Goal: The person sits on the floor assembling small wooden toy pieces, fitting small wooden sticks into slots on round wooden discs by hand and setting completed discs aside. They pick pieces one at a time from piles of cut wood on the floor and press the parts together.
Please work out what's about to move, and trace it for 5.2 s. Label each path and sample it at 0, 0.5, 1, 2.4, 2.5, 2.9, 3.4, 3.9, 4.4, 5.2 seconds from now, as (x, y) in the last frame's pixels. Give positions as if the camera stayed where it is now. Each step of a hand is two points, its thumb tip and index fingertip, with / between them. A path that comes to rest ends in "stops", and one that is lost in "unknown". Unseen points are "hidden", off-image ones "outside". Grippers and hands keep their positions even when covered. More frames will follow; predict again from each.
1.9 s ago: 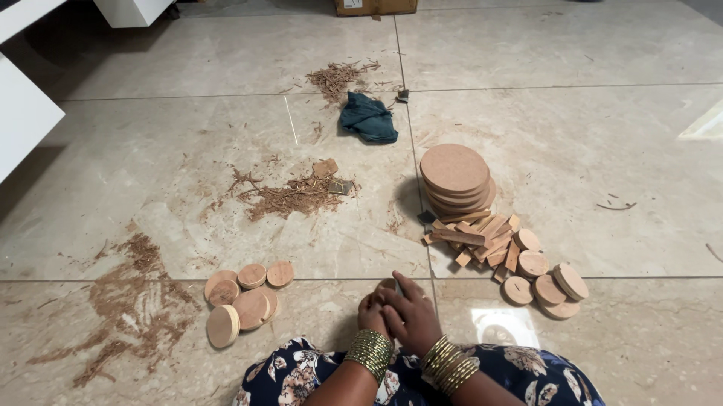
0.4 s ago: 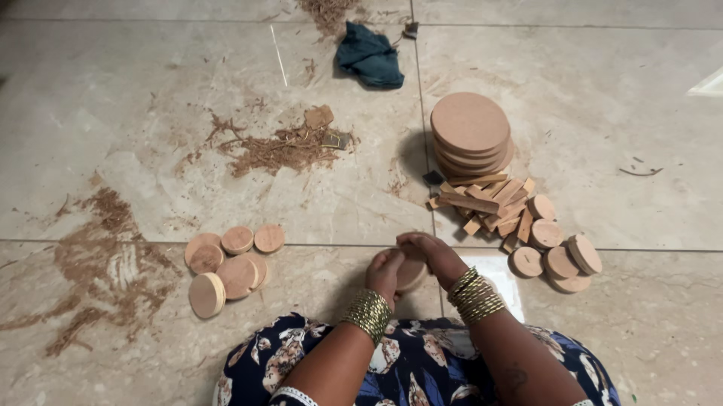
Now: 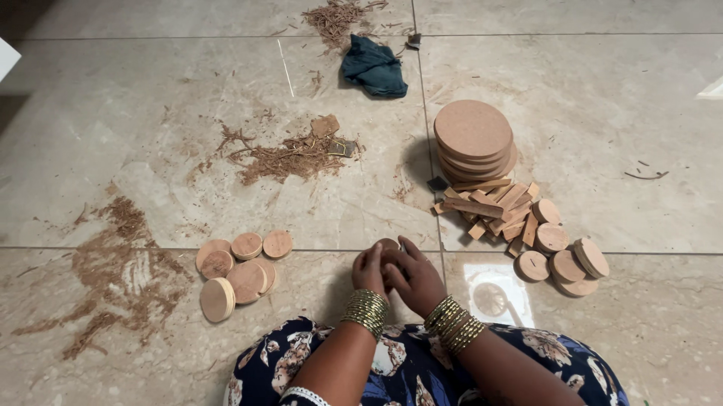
small notched wooden disc: (386, 255) (389, 257) (389, 260) (395, 264) (399, 265) (396, 262) (407, 268) (404, 266) (417, 277) (413, 277)
small dark sandpaper piece: hidden hidden (416, 276) (424, 276) (426, 276) (418, 274) (416, 258) (420, 255) (422, 264) (437, 262)
left hand: (376, 246)/(373, 249) (378, 242)/(371, 243) (375, 240)/(376, 243) (377, 243)/(379, 248) (374, 243)/(380, 247) (373, 241)/(377, 247) (394, 248)/(403, 252) (390, 243)/(397, 246) (409, 247)/(409, 256) (400, 252)/(402, 266)
right hand: (390, 269)/(386, 253) (406, 255)/(406, 239) (411, 251)/(401, 254) (418, 248)/(409, 259) (418, 244)/(408, 257) (420, 245)/(402, 252) (405, 261)/(410, 241) (415, 264)/(416, 245) (422, 251)/(423, 256) (435, 242)/(434, 255)

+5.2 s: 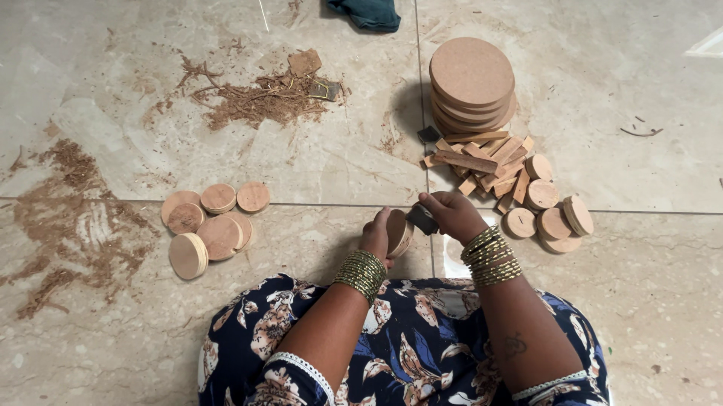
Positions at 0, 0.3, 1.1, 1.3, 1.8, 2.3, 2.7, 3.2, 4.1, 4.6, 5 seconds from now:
small notched wooden disc: (398, 232) (387, 223) (391, 220) (375, 225) (403, 237) (386, 230) hidden hidden (413, 231) (395, 230) (393, 219)
left hand: (385, 206)/(386, 220) (373, 197)/(386, 209) (374, 199)/(392, 212) (366, 196)/(391, 200) (384, 208)/(409, 219) (376, 219)/(390, 221) (377, 220)/(383, 220) (382, 220)/(388, 217) (401, 226)/(402, 222) (384, 218)/(387, 217) (381, 212)/(383, 223)
right hand: (422, 197)/(420, 211) (423, 206)/(431, 211) (406, 199)/(395, 190) (376, 224)/(374, 197) (409, 190)/(397, 188) (394, 206)/(387, 202) (383, 226)/(376, 215) (390, 221)/(387, 218) (410, 206)/(399, 210) (397, 208)/(391, 205) (408, 198)/(400, 192)

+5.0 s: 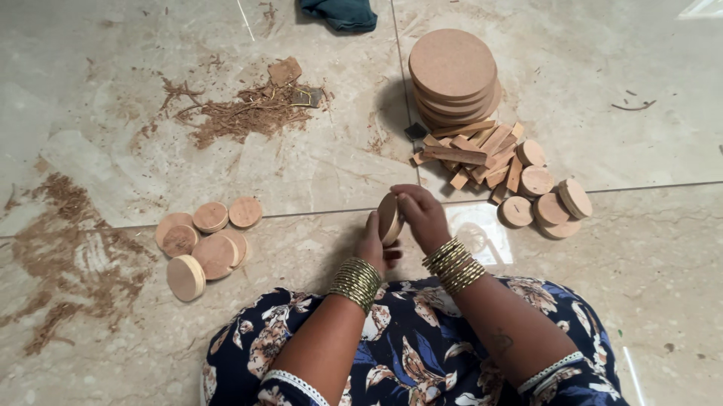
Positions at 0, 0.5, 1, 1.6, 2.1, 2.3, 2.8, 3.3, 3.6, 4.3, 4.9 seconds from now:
small notched wooden disc: (390, 219) (362, 204) (376, 221) (391, 225) (393, 224) (393, 224) (378, 217) (364, 211) (369, 216) (384, 230) (369, 217)
small dark sandpaper piece: hidden hidden hidden hidden (384, 204) (384, 202) (382, 198) (383, 218) (381, 223) hidden hidden
left hand: (377, 213)/(380, 223) (354, 210)/(362, 200) (359, 214)/(360, 211) (372, 218)/(376, 217) (361, 212)/(369, 208) (374, 217)/(380, 219) (362, 208)/(375, 205) (351, 207)/(356, 206) (355, 202)/(367, 202) (368, 211)/(376, 213) (354, 202)/(351, 206)
right hand: (402, 198)/(393, 192) (366, 236)/(361, 212) (397, 197)/(386, 188) (404, 196)/(387, 195) (376, 228)/(369, 205) (403, 193)/(386, 190) (378, 228)/(373, 207) (374, 228)/(379, 188) (380, 229)/(374, 196) (394, 210)/(378, 195) (384, 214)/(385, 187)

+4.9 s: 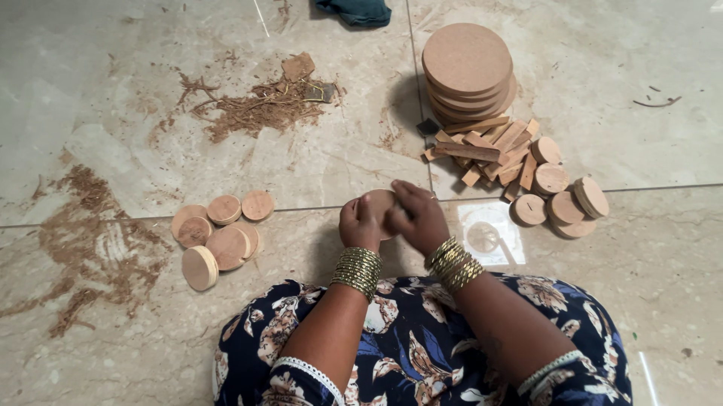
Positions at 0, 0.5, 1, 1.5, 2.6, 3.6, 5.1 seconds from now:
small notched wooden disc: (380, 213) (375, 209) (397, 216) (410, 228) (379, 217) (373, 211) (381, 209)
small dark sandpaper piece: hidden hidden hidden (408, 203) hidden (403, 217) (409, 224)
left hand: (365, 197)/(362, 201) (358, 198)/(368, 203) (381, 201)/(388, 198) (394, 217)/(402, 209) (366, 201)/(364, 201) (357, 196)/(353, 194) (367, 193)/(360, 190)
right hand: (394, 210)/(396, 183) (382, 229)/(385, 196) (410, 198)/(402, 180) (419, 194)/(398, 198) (392, 204)/(392, 184) (412, 193)/(393, 195) (411, 195)/(394, 202)

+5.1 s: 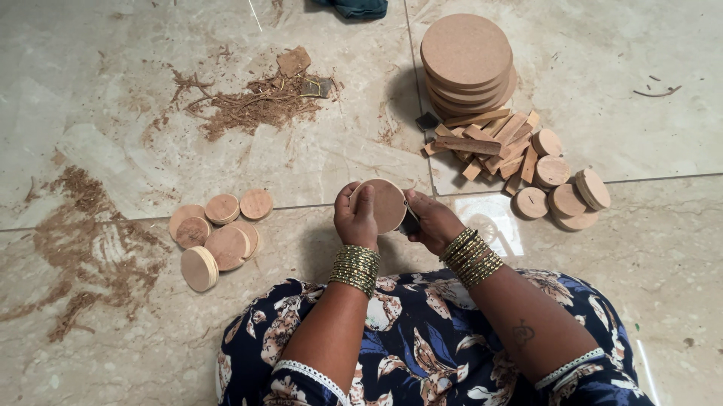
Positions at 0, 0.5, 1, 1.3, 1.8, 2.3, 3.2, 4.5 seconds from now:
small notched wooden disc: (381, 205) (379, 207) (410, 219) (404, 236) (394, 228) (385, 220) (386, 203) (380, 196)
small dark sandpaper piece: (410, 220) (411, 197) (413, 195) (408, 195) (399, 195) (390, 195) hidden (398, 185)
left hand: (367, 189)/(359, 186) (355, 195)/(360, 197) (397, 203)/(402, 203) (396, 204)/(414, 212) (371, 203)/(395, 205) (369, 198)/(384, 190) (361, 191)/(385, 183) (357, 193)/(366, 185)
right hand: (411, 190)/(394, 198) (429, 183)/(411, 178) (425, 186)/(404, 184) (409, 193)/(399, 181) (390, 228)/(377, 197) (396, 209)/(391, 183) (372, 243)/(357, 217) (400, 195)/(402, 168)

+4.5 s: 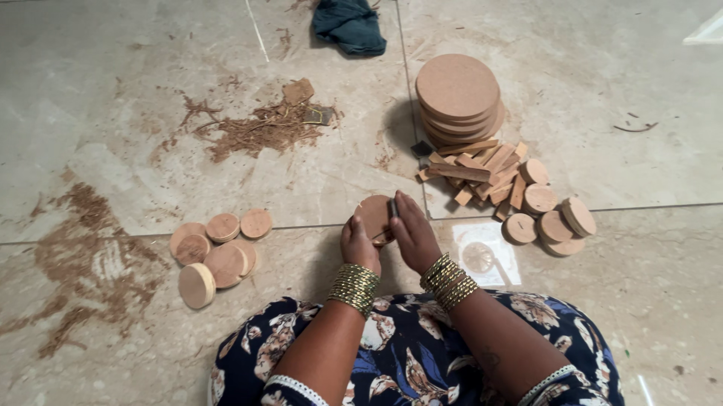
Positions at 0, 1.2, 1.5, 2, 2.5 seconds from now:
small notched wooden disc: (376, 219) (410, 246) (410, 245) (410, 243) (398, 246)
left hand: (354, 215)/(363, 208) (389, 219)/(419, 231) (367, 217)/(390, 211) (389, 226)/(412, 219) (379, 226)/(400, 223)
right hand: (395, 218)/(398, 193) (412, 210)/(395, 209) (385, 243)/(374, 224) (426, 201)/(410, 195) (410, 211)/(394, 208)

